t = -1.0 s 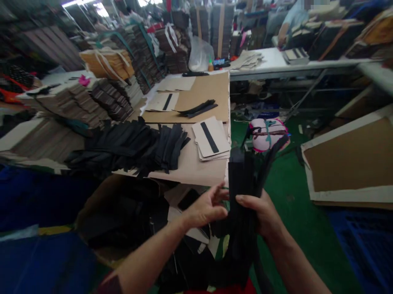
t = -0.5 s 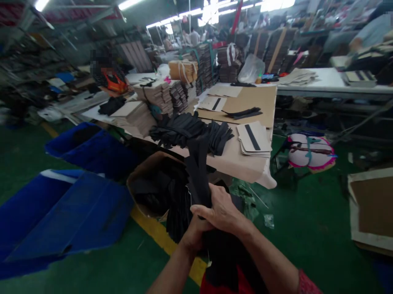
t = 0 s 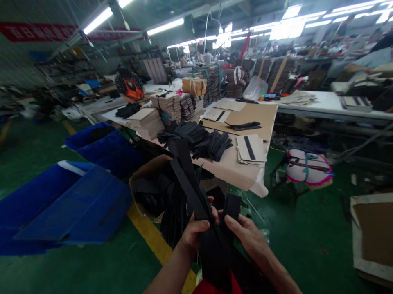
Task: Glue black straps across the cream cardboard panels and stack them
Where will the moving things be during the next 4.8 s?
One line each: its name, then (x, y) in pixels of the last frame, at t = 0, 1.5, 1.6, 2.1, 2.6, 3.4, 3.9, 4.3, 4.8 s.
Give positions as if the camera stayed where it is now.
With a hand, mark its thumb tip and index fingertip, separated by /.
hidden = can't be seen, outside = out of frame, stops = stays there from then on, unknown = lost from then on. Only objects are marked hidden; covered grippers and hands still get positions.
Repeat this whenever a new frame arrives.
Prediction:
bundle of black straps: (208, 227) (281, 170) (279, 169) (290, 166) (293, 160) (300, 162) (296, 164) (292, 163) (272, 163)
left hand: (209, 225)/(211, 199) (298, 181)/(287, 172) (296, 182)/(285, 171) (307, 171)/(297, 164) (308, 163)/(297, 155) (301, 156)/(294, 161) (287, 156)/(289, 158) (278, 152)/(278, 156) (268, 154)/(263, 156)
right hand: (230, 218)/(221, 218) (288, 157)/(286, 159) (281, 160)/(282, 161) (293, 157)/(291, 161) (294, 153)/(288, 156) (306, 153)/(296, 154) (298, 155)/(290, 155) (291, 151)/(284, 153) (274, 150)/(263, 156)

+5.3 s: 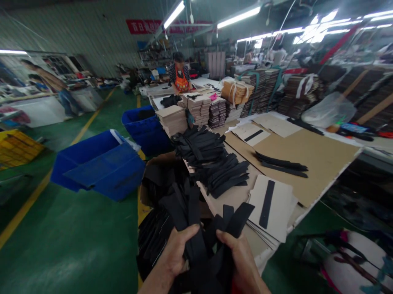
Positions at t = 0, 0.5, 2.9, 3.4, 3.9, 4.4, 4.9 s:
bundle of black straps: (203, 249) (212, 224) hidden (196, 217) (208, 212) (203, 219) (191, 228)
black strap: hidden hidden (252, 189) (207, 146) stops
black strap: hidden hidden hidden hidden (210, 186) (222, 190) (227, 191)
left hand: (201, 225)/(201, 224) (208, 198)/(209, 198) unknown
right hand: (218, 230)/(217, 219) (230, 193)/(230, 191) (250, 172)/(248, 175) (219, 133)/(216, 136) (214, 193)/(209, 194) (226, 181)/(222, 184) (237, 176)/(235, 174)

